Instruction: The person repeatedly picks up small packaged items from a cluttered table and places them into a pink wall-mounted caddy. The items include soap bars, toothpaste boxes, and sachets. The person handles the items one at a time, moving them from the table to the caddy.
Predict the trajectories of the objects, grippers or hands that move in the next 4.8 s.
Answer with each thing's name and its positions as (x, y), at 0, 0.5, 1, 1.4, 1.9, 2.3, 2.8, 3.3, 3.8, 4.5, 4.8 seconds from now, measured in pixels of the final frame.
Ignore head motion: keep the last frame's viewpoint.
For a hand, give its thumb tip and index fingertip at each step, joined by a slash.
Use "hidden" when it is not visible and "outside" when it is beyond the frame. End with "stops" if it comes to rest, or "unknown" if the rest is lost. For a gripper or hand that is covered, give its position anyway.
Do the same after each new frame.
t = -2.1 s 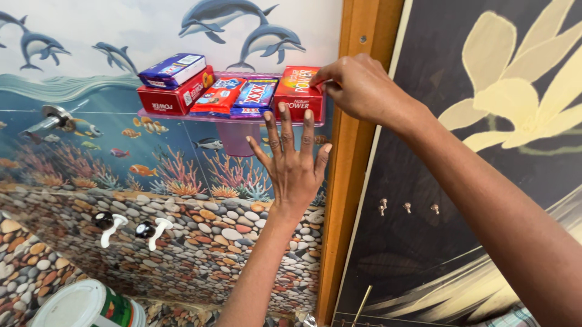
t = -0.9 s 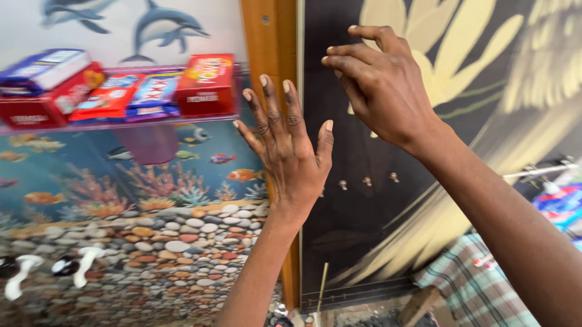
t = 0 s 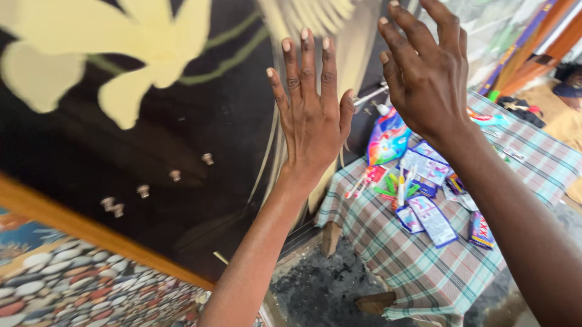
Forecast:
blue XXX detergent bar: hidden (491, 138) (491, 138) (491, 138) (491, 138) (491, 138) (488, 135) (485, 146) (480, 91) outside outside
left hand: (350, 89)/(326, 43) (423, 103)/(420, 66) (444, 140)/(441, 116) (454, 155)/(452, 134) (461, 164)/(464, 151) (463, 161)/(462, 153) (470, 161)/(460, 147) (461, 171)/(456, 153) (445, 122)/(442, 96) (432, 0)/outside outside
right hand: (388, 57)/(386, 29) (461, 77)/(459, 61) (467, 121)/(467, 110) (465, 145)/(464, 138) (482, 158)/(481, 151) (477, 159)/(474, 155) (463, 156)/(479, 148) (463, 161)/(478, 162) (450, 106)/(468, 95) outside outside

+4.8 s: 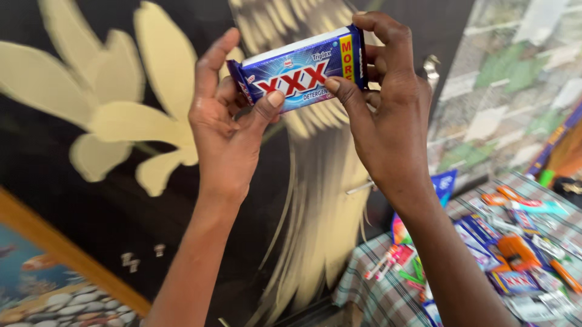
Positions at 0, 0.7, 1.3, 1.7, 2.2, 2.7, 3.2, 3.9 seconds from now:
blue XXX detergent bar: (298, 74) outside outside outside outside outside outside outside
left hand: (285, 95)/(238, 35) outside unknown
right hand: (331, 77)/(366, 18) outside outside outside outside outside outside outside

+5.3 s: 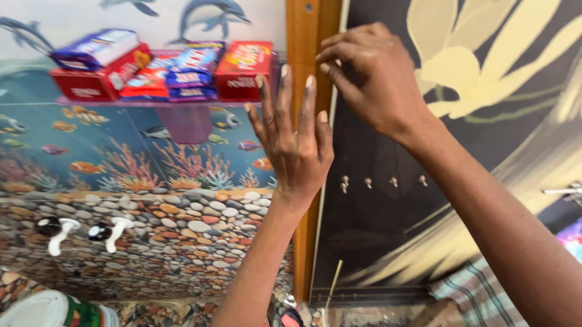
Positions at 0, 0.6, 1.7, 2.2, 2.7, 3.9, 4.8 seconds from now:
left hand: (320, 112)/(312, 79) (456, 109)/(461, 72) outside outside outside outside outside
right hand: (327, 65)/(326, 56) (511, 79)/(505, 72) outside outside outside outside outside

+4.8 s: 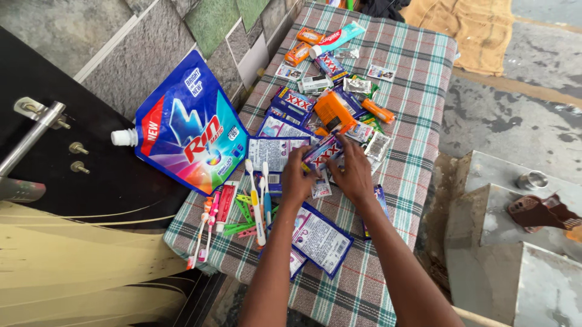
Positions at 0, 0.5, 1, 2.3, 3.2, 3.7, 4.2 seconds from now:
blue XXX detergent bar: (323, 153) (317, 149) (145, 171) hidden hidden hidden hidden
left hand: (321, 173)/(309, 148) (307, 151)/(301, 129) (263, 110)/(246, 77) unknown
right hand: (326, 159)/(339, 133) (330, 137)/(336, 113) (297, 94)/(304, 48) unknown

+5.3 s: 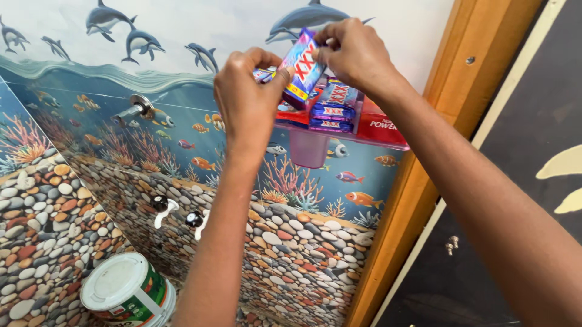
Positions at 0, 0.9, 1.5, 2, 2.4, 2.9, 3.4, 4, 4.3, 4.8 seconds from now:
blue XXX detergent bar: (303, 67) (279, 88) (288, 91) (284, 93) (284, 91) (287, 87) (290, 85) (290, 85) hidden hidden
left hand: (289, 68)/(276, 61) (282, 101)/(274, 98) (298, 138)/(301, 114) (302, 146)/(299, 121) (304, 142)/(299, 117) (307, 138)/(299, 110) (367, 137)/(360, 105) (518, 164)/(524, 124) outside outside
right hand: (317, 55)/(321, 37) (313, 78)/(310, 65) (316, 87)/(315, 73) (313, 91)/(312, 74) (314, 89)/(312, 79) (312, 87)/(315, 78) (387, 61)/(386, 57) outside outside outside

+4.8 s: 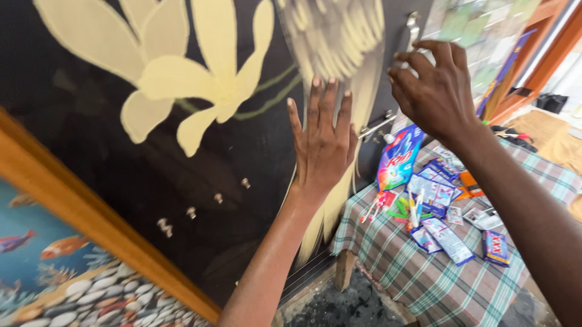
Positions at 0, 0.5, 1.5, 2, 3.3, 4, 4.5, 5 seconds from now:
large orange soap pack: (469, 185) (469, 185) (469, 185) (469, 185) (469, 185) (446, 164) (443, 171) (442, 171)
left hand: (352, 125)/(347, 93) (389, 135)/(388, 109) (423, 185)/(422, 165) (430, 187)/(436, 176) (444, 178)/(443, 176) (455, 162)/(445, 158) (448, 162)/(438, 160) (446, 164)/(441, 159)
right hand: (394, 82)/(396, 76) (438, 102)/(439, 100) (449, 162)/(448, 160) (440, 186)/(442, 170) (463, 168)/(463, 163) (458, 165)/(462, 158) (458, 167)/(458, 157) (460, 158)/(466, 153)

